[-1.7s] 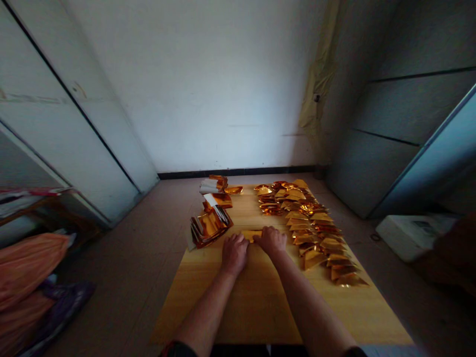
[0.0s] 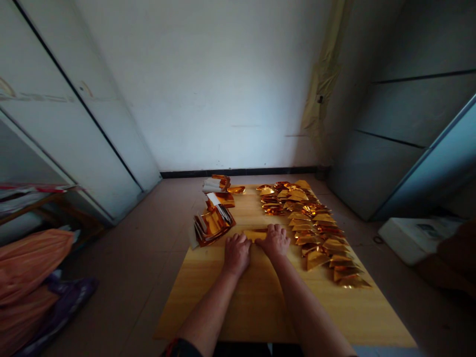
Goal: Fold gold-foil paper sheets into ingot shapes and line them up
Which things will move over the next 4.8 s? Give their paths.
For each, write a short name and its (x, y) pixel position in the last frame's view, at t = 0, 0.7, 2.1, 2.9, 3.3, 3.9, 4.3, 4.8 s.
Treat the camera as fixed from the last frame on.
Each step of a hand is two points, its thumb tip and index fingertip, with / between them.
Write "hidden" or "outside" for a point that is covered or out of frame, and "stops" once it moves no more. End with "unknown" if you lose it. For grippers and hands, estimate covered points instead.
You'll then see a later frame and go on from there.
left hand: (248, 244)/(252, 244) (247, 245)/(253, 244) (239, 242)/(247, 236) (244, 244)/(245, 242) (244, 243)/(242, 229) (243, 244)/(246, 240) (241, 250)/(247, 247) (241, 251)/(247, 249)
right hand: (259, 239)/(268, 231) (274, 240)/(272, 229) (266, 241)/(262, 240) (271, 245)/(267, 234) (269, 244)/(266, 237) (272, 242)/(266, 242) (274, 245)/(265, 246) (270, 246)/(266, 250)

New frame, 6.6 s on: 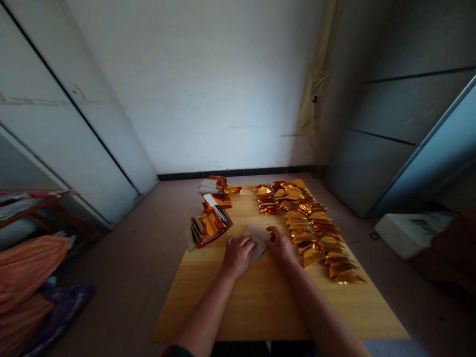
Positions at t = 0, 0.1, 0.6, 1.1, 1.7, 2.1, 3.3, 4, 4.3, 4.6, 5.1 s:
right hand: (269, 241)/(266, 230) (269, 241)/(266, 231) (265, 238)/(261, 229) (258, 242)/(254, 242) (258, 246)/(256, 245) (261, 257)/(259, 257) (262, 245)/(260, 247) (261, 246)/(260, 244) (265, 249)/(262, 245) (262, 243)/(262, 244) (260, 243)/(262, 244)

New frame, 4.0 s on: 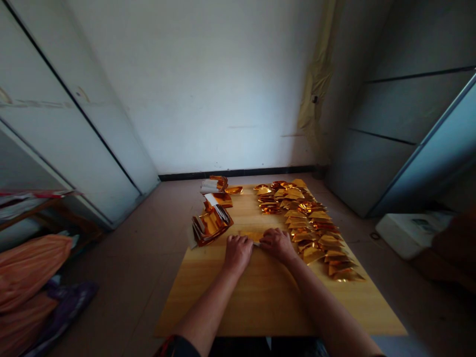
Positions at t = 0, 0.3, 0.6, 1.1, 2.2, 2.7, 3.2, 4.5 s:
left hand: (251, 243)/(251, 246) (251, 244)/(252, 246) (251, 251)/(253, 247) (250, 255)/(254, 251) (252, 257)/(258, 249) (252, 256)/(258, 249) (251, 250)/(254, 249) (253, 249)/(253, 248)

